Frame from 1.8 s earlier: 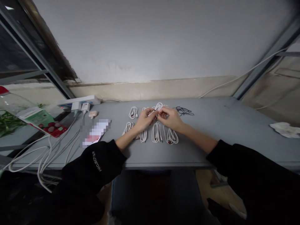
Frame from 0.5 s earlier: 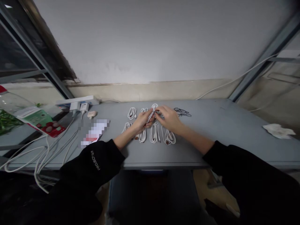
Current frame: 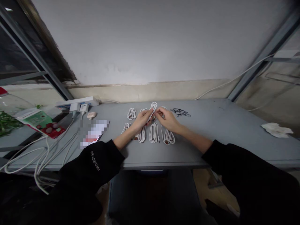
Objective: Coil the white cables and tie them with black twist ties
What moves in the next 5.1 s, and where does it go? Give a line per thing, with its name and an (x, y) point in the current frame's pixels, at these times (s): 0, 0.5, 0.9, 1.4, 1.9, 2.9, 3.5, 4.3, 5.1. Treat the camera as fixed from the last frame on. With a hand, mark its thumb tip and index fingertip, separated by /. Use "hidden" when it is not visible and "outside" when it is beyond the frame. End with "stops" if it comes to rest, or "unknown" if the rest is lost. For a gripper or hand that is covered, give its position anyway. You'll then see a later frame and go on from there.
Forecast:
coiled white cable: (152, 112) (156, 110) (154, 113) (154, 111) (154, 115) (153, 111) (153, 113) (117, 111) (115, 123)
black twist tie: (154, 112) (157, 111) (157, 113) (154, 112) (156, 112) (153, 110) (154, 113) (117, 111) hidden
left hand: (155, 107)/(152, 117) (156, 112)/(156, 111) (153, 115)/(157, 107) (152, 110)/(153, 102) (152, 114)/(156, 110) (152, 110)/(152, 107) (156, 113)/(156, 109) (120, 109)/(116, 110) (118, 121)/(116, 120)
right hand: (154, 113)/(155, 115) (157, 111)/(159, 113) (157, 111)/(162, 113) (155, 113)/(161, 115) (157, 112)/(160, 113) (155, 110)/(160, 112) (155, 112)/(158, 115) (159, 111)/(156, 109) (161, 111)/(157, 110)

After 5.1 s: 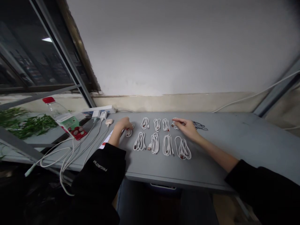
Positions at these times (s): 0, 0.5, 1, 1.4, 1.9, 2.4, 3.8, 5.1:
coiled white cable: (145, 123) (145, 123) (145, 123) (146, 123) (148, 113) (185, 123) (179, 125) (162, 119)
left hand: (132, 129)/(130, 128) (134, 123)/(132, 118) (150, 125)/(144, 121) (148, 126)/(144, 125) (146, 118)/(146, 115) (176, 129)/(178, 124) (176, 129)/(173, 128) (167, 121)/(166, 121)
right hand: (175, 122)/(171, 121) (175, 122)/(171, 121) (175, 122)/(171, 121) (174, 122)/(171, 121) (175, 120)/(172, 119) (183, 117)/(182, 111) (177, 115)/(184, 126) (199, 123)/(194, 121)

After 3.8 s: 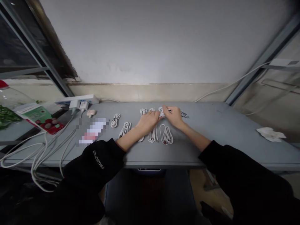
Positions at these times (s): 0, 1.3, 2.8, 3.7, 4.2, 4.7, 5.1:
coiled white cable: (162, 113) (147, 108) (149, 110) (146, 108) (152, 112) stops
black twist tie: hidden hidden (174, 113) (156, 110) (157, 114) (156, 114) (162, 106)
left hand: (161, 117)/(158, 117) (153, 110)/(152, 110) (156, 112)/(155, 114) (154, 108)/(151, 113) (155, 114)/(155, 117) (156, 112)/(155, 114) (156, 112)/(151, 116)
right hand: (162, 104)/(168, 115) (182, 112)/(178, 111) (172, 110)/(171, 109) (157, 113)/(157, 114) (156, 114)/(158, 116) (157, 117)/(156, 117) (160, 106)/(162, 107)

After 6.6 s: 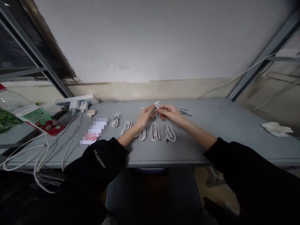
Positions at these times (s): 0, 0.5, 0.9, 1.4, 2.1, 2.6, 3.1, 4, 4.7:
left hand: (157, 102)/(154, 113) (155, 102)/(156, 114) (155, 106)/(157, 111) (156, 105)/(156, 112) (157, 111)/(157, 109) (157, 110)/(156, 109) (158, 108)/(156, 108) (159, 109)/(160, 110) (158, 108)/(156, 114)

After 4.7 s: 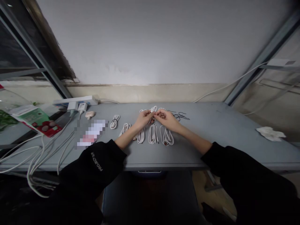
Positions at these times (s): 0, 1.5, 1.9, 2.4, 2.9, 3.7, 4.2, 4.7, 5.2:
left hand: (157, 111)/(155, 116) (157, 111)/(156, 117) (156, 110)/(156, 117) (158, 112)/(158, 114) (156, 114)/(161, 110) (153, 114)/(156, 109) (154, 107)/(157, 109) (155, 112)/(153, 107) (158, 114)/(158, 110)
right hand: (153, 115)/(155, 117) (156, 114)/(154, 113) (155, 114)/(156, 113) (156, 112)/(159, 113) stops

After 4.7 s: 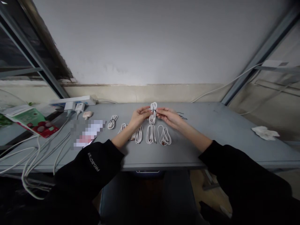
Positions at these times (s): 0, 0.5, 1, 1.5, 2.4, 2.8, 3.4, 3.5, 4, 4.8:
coiled white cable: (153, 112) (154, 114) (155, 115) (154, 116) (155, 115) (154, 115) (154, 113) (154, 112) (152, 113) (131, 115)
black twist tie: (153, 111) (154, 113) (155, 112) (156, 111) (156, 113) (156, 113) (154, 112) (153, 111) (152, 112) (131, 115)
left hand: (153, 112)/(151, 107) (155, 114)/(156, 110) (157, 113)/(157, 109) (157, 111)/(157, 111) (157, 117)/(159, 112) (157, 118)/(159, 113) (156, 115)/(154, 113) (156, 113)/(153, 113) (154, 112)/(149, 113) (131, 112)/(130, 114)
right hand: (156, 110)/(157, 110) (155, 112)/(156, 111) (154, 110)/(157, 108) (154, 109)/(153, 108) (155, 109)/(159, 111) (155, 109)/(160, 111) (154, 109)/(156, 111) (155, 108)/(155, 111) (153, 111)/(152, 111) (160, 106)/(160, 108)

